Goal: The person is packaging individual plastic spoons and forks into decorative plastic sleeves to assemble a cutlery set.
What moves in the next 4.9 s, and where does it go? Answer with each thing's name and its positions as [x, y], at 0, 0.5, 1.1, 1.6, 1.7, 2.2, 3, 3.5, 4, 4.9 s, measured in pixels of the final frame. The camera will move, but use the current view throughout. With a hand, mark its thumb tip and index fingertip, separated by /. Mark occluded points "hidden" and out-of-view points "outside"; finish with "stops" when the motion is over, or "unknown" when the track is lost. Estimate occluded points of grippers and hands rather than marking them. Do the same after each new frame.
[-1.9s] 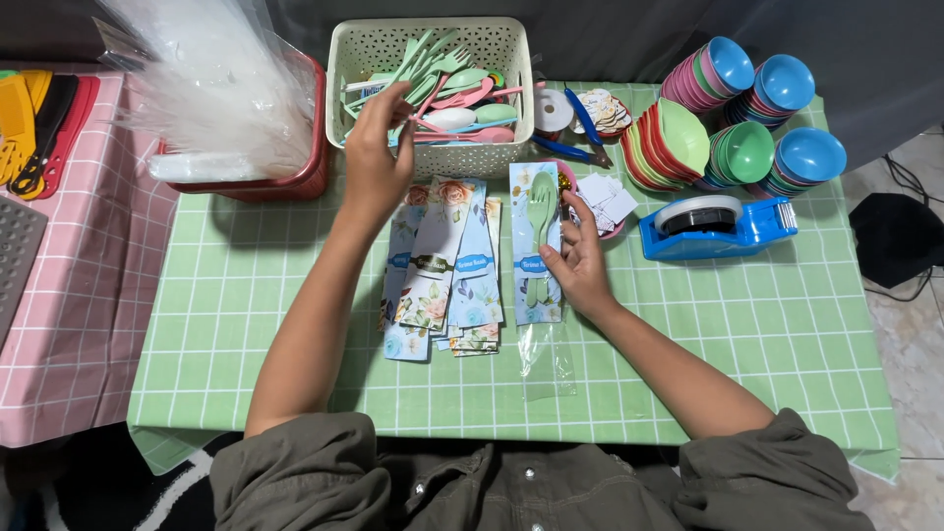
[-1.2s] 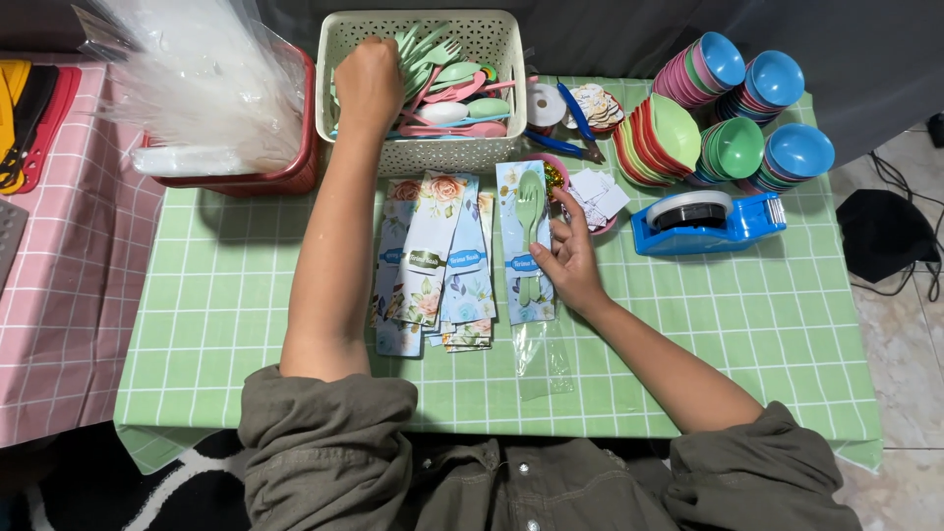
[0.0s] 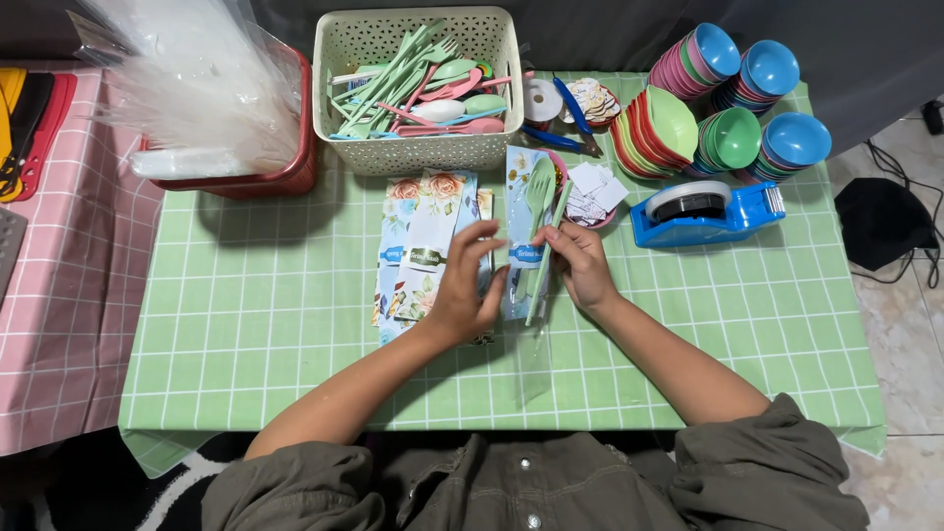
floral cutlery pack in clear sleeve: [528, 248] [511, 256] stops
green plastic chopstick: [549, 251] [533, 261] [591, 186] [551, 171] [549, 178] [549, 184] [580, 118] [538, 140] [520, 169] [505, 215]
left hand: [505, 269]/[506, 240] [498, 270]/[493, 233] [500, 275]/[497, 241] [497, 282]/[494, 237] [497, 284]/[493, 238] [497, 282]/[493, 236] [507, 283]/[499, 237] [509, 284]/[503, 238] [510, 285]/[503, 235] [508, 299]/[492, 241]
right hand: [546, 226]/[532, 240] [525, 247]/[518, 257] [580, 190]/[573, 193] [513, 198]/[507, 172] [511, 195]/[504, 176] [512, 192]/[506, 180] [579, 101]/[566, 93] [526, 131]/[536, 85] [503, 166]/[525, 83] [491, 165]/[486, 135]

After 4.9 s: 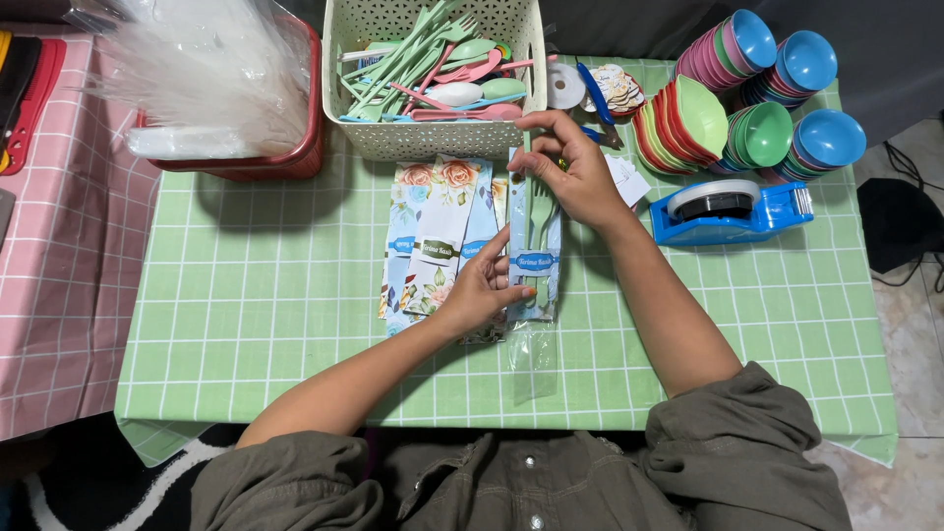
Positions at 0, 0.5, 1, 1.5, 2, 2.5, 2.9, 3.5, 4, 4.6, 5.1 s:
floral cutlery pack in clear sleeve: [534, 249] [534, 247] [530, 238] [475, 214] [476, 215] [485, 212] [524, 239] [526, 247] stops
green plastic chopstick: hidden hidden hidden hidden [414, 36] [484, 9] [593, 68] [579, 88] [546, 91] [522, 132] [524, 138]
left hand: [521, 294]/[507, 234] [520, 293]/[506, 232] [523, 285]/[499, 221] [479, 247]/[447, 204] [482, 249]/[452, 206] [492, 250]/[460, 204] [522, 280]/[497, 224] [522, 285]/[502, 228] [522, 286]/[504, 227] [522, 285]/[504, 229] [523, 285]/[512, 240]
right hand: [517, 156]/[513, 124] [508, 178]/[509, 144] [525, 138]/[516, 127] [471, 59]/[460, 58] [459, 44]/[435, 43] [519, 33]/[511, 36] [569, 133]/[571, 119] [521, 128]/[493, 149] [509, 138]/[509, 123] [505, 154]/[545, 45] [522, 118]/[510, 131]

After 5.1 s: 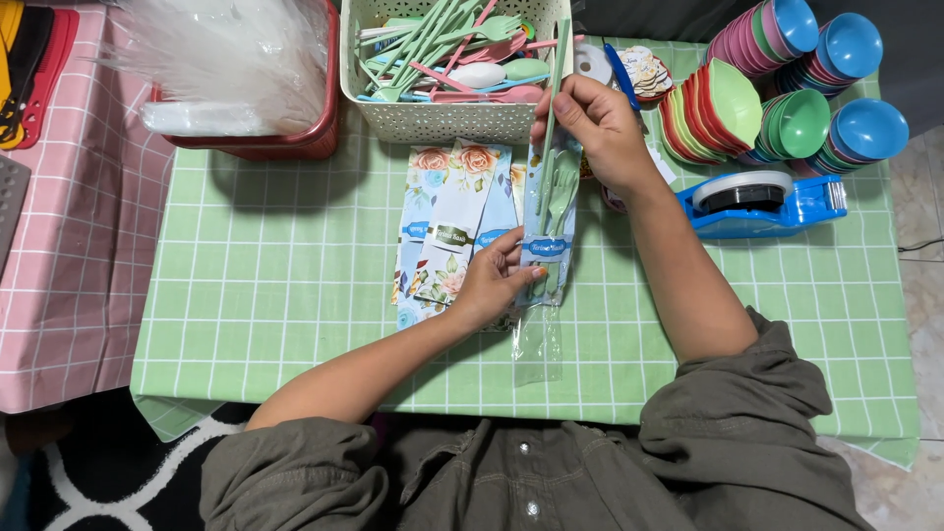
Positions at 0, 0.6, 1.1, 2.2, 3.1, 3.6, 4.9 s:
green plastic chopstick: [552, 118] [538, 156] [541, 171] [547, 182] [542, 193] [539, 203] [539, 219]
right hand: [551, 96]/[536, 110] [527, 140]/[539, 49] [533, 139]/[533, 92] [549, 115]/[536, 87] [542, 128]/[548, 103] [538, 155]/[542, 113] [538, 141]/[544, 132]

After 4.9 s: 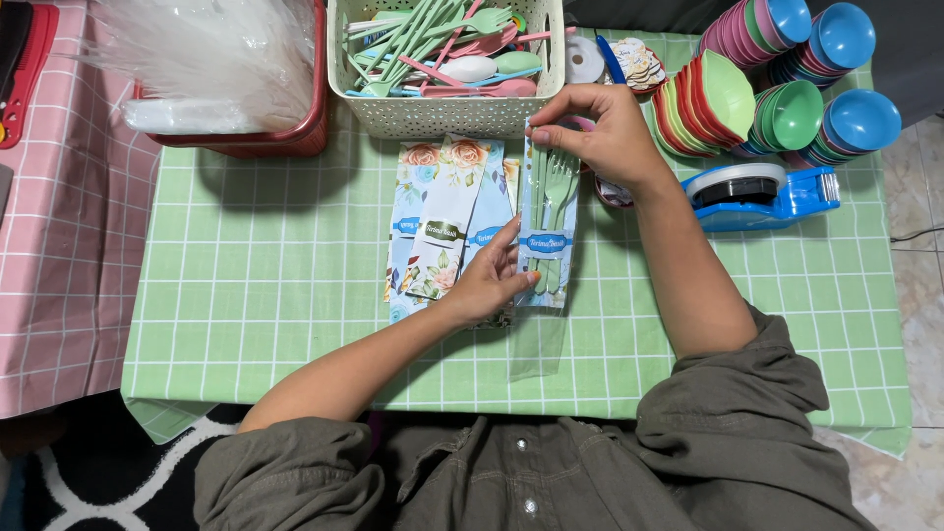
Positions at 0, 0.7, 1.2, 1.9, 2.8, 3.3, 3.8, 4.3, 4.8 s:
floral cutlery pack in clear sleeve: [547, 230] [549, 227] [544, 231] [536, 268] [540, 252] [541, 243] [540, 238] [540, 234] [567, 227]
left hand: [536, 276]/[522, 214] [525, 273]/[522, 216] [524, 260]/[516, 207] [531, 258]/[520, 198] [533, 267]/[525, 200] [527, 252]/[527, 210] [528, 250]/[529, 210] [527, 247]/[527, 204] [540, 270]/[547, 222]
right hand: [529, 135]/[535, 126] [578, 163]/[583, 111] [564, 169]/[573, 115] [551, 188]/[550, 177] [556, 194]/[558, 167] [559, 175]/[560, 156] [580, 162]/[604, 112] [553, 183]/[556, 139] [629, 137]/[662, 80]

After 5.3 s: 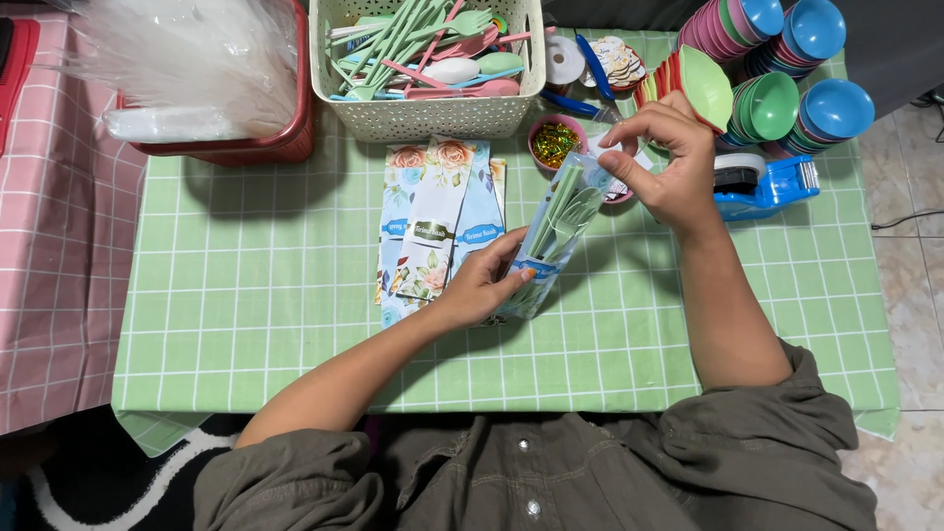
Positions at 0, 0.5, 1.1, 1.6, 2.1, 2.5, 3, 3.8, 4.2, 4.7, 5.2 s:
floral cutlery pack in clear sleeve: [558, 230] [555, 226] [550, 224] [548, 224] [547, 221] [540, 221] stops
left hand: [530, 270]/[540, 227] [530, 269]/[539, 226] [528, 266]/[532, 219] [528, 265]/[532, 219] [523, 256]/[530, 217] [518, 250]/[521, 213] stops
right hand: [596, 151]/[608, 150] [588, 161]/[578, 156] [575, 170]/[561, 167] [570, 160]/[570, 173] [577, 158]/[587, 167] [560, 178]/[578, 176] [556, 179]/[577, 175] [562, 159]/[570, 159] [554, 175]/[563, 171] [563, 166]/[557, 184] [563, 161]/[559, 166]

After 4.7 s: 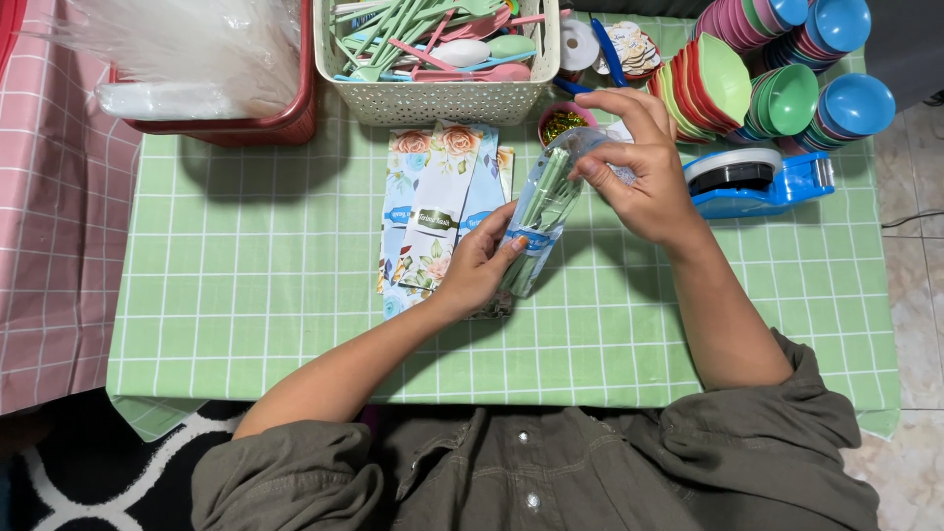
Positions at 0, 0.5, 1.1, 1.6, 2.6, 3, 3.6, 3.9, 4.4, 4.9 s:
floral cutlery pack in clear sleeve: [544, 211] [546, 208] [564, 218] [575, 229] [557, 208] [547, 233] [524, 279] [524, 280] [527, 284] [536, 277]
left hand: [523, 240]/[525, 199] [523, 239]/[526, 198] [531, 252]/[543, 213] [539, 266]/[550, 223] [531, 254]/[537, 209] [518, 237]/[535, 205] [484, 202]/[507, 179] [481, 198]/[504, 184] [490, 200]/[503, 194] [492, 202]/[505, 197]
right hand: [577, 157]/[569, 175] [578, 152]/[573, 157] [639, 119]/[650, 131] [632, 128]/[618, 132] [611, 143]/[667, 56] [563, 176]/[570, 120] [553, 210]/[532, 175] [548, 203]/[535, 174] [544, 196]/[539, 191] [535, 206]/[539, 204]

